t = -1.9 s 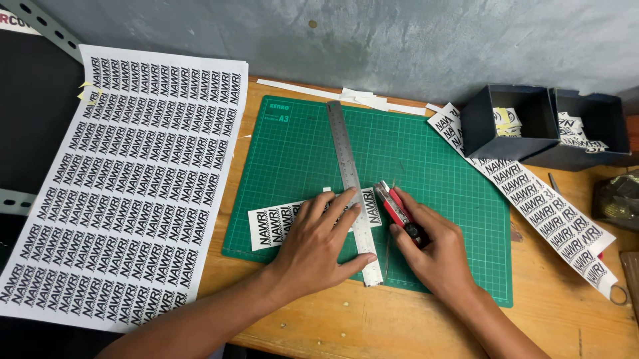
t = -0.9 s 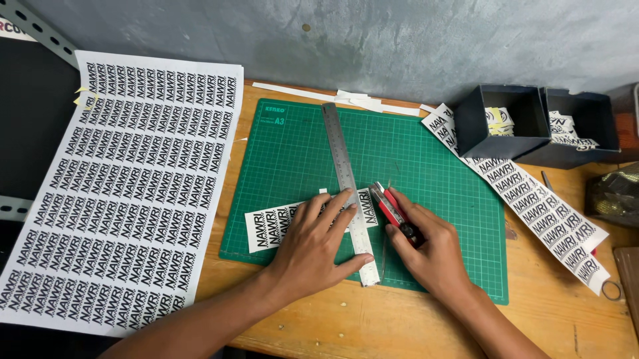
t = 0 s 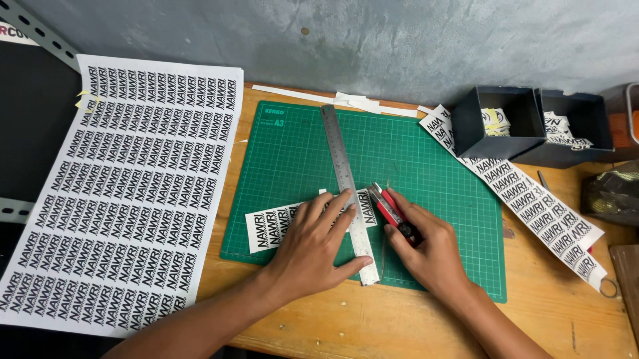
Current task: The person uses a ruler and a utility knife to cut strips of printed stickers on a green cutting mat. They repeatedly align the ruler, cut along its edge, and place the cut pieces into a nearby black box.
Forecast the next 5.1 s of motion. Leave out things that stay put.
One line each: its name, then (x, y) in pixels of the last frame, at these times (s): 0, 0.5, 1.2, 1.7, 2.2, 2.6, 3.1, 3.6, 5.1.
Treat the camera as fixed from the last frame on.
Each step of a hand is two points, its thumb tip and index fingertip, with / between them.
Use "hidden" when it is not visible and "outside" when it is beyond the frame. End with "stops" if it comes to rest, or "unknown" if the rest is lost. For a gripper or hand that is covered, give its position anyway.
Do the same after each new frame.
red utility knife: (390, 213) (395, 207) (391, 208) (384, 212) (375, 211) (371, 211) (367, 212) (374, 240) (408, 229)
single NAWRI sticker: hidden hidden hidden hidden hidden hidden hidden (362, 209) (378, 204)
right hand: (389, 227)/(387, 190) (393, 227)/(396, 184) (386, 226)/(388, 195) (386, 229)/(382, 194) (386, 230)/(373, 195) (381, 226)/(367, 192) (383, 235)/(367, 196) (384, 269)/(378, 228) (405, 258)/(392, 215)

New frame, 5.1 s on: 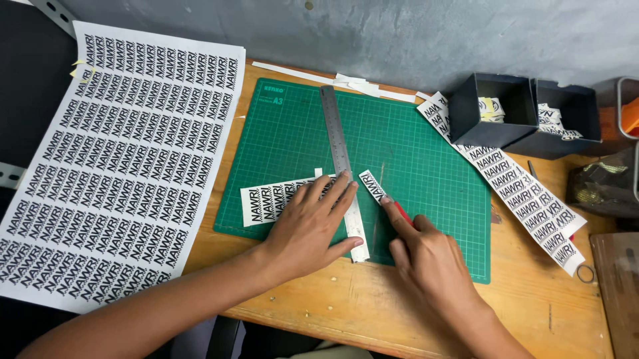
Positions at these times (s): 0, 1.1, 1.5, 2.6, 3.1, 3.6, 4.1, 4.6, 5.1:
red utility knife: (401, 212) (559, 164) (537, 169) (387, 193) (383, 199) stops
short strip of NAWRI stickers: (297, 200) (297, 200) (297, 200) (310, 195) stops
single NAWRI sticker: (373, 186) (591, 122) hidden hidden hidden hidden hidden hidden hidden
left hand: (364, 241)/(355, 183) (518, 174)/(563, 116) (495, 181)/(543, 125) (348, 209)/(350, 178) (357, 223)/(345, 185) (356, 221)/(347, 177) (361, 227)/(348, 176) stops
right hand: (397, 240)/(386, 198) (563, 183)/(567, 138) (539, 191)/(540, 144) (388, 211)/(386, 165) (386, 216)/(382, 174) stops

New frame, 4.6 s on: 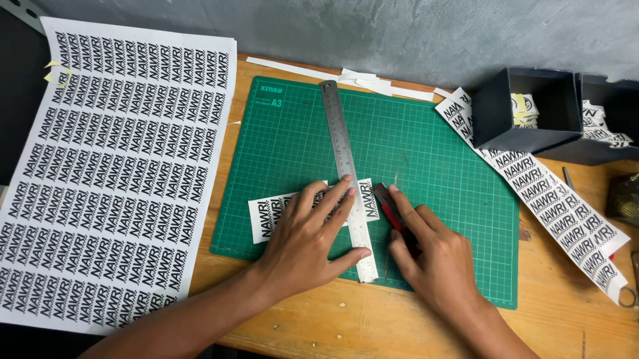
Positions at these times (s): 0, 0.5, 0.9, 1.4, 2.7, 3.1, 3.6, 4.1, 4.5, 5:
red utility knife: (392, 213) (393, 213) (392, 213) (393, 213) (395, 212) (379, 206) (370, 199) (376, 232) (401, 251) (373, 204)
left hand: (369, 251)/(355, 191) (369, 252)/(355, 190) (370, 252)/(356, 194) (370, 251)/(354, 198) (370, 252)/(354, 200) (364, 252)/(354, 201) stops
right hand: (397, 235)/(392, 187) (398, 235)/(393, 187) (397, 234)/(392, 187) (397, 234)/(392, 187) (398, 233)/(397, 185) (386, 227)/(377, 187) (390, 218)/(369, 181) (390, 263)/(378, 216) (406, 271)/(394, 221) (383, 223)/(370, 182)

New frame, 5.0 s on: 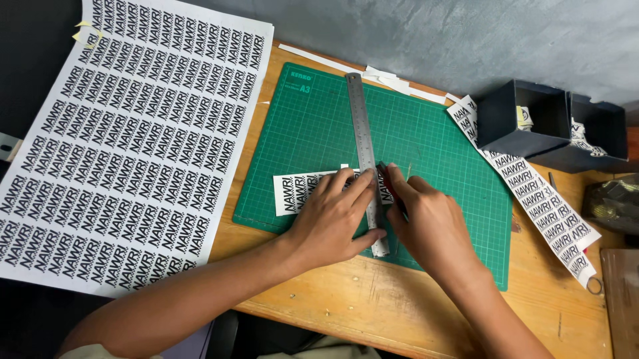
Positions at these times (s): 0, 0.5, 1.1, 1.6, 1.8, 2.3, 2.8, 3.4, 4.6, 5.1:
red utility knife: (390, 189) (388, 185) (388, 190) (431, 195) (422, 199) (421, 182) (408, 188) (386, 185) (439, 197) (431, 197)
single NAWRI sticker: hidden hidden hidden (394, 176) (394, 176) (394, 176) (394, 176) (394, 176) (394, 176) (412, 162)
left hand: (377, 234)/(372, 188) (378, 234)/(372, 190) (377, 234)/(373, 190) (385, 233)/(380, 184) (386, 232)/(379, 184) (385, 232)/(378, 185) (385, 232)/(380, 184) (383, 233)/(376, 185) (385, 230)/(388, 176) (387, 231)/(391, 175)
right hand: (398, 207)/(389, 169) (399, 204)/(388, 168) (403, 207)/(386, 177) (434, 215)/(430, 178) (426, 215)/(423, 183) (429, 203)/(427, 167) (413, 207)/(414, 173) (392, 214)/(389, 174) (442, 216)/(441, 178) (435, 213)/(419, 169)

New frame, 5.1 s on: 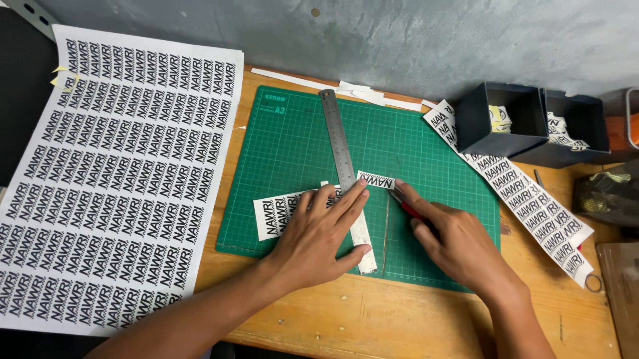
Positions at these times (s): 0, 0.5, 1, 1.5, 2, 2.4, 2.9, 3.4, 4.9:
red utility knife: (411, 208) (414, 197) (413, 195) (528, 177) (574, 167) (500, 180) (398, 215) (397, 215) (388, 219)
short strip of NAWRI stickers: (305, 211) (305, 211) (305, 211) (305, 211) (305, 211) (305, 211) (316, 210) (317, 208) (320, 206)
single NAWRI sticker: (376, 181) (416, 174) (424, 167) (626, 125) outside hidden hidden hidden hidden
left hand: (369, 247)/(367, 190) (371, 246)/(370, 193) (359, 265)/(366, 189) (501, 208)/(551, 132) (558, 181)/(580, 135) (466, 189)/(504, 122) (367, 270)/(354, 208) (367, 247)/(357, 196) (369, 242)/(354, 196)
right hand: (417, 225)/(397, 181) (415, 210)/(407, 174) (413, 210)/(409, 168) (523, 179)/(540, 140) (572, 172)/(591, 141) (494, 191)/(526, 146) (393, 227)/(405, 182) (392, 227)/(402, 182) (384, 231)/(392, 187)

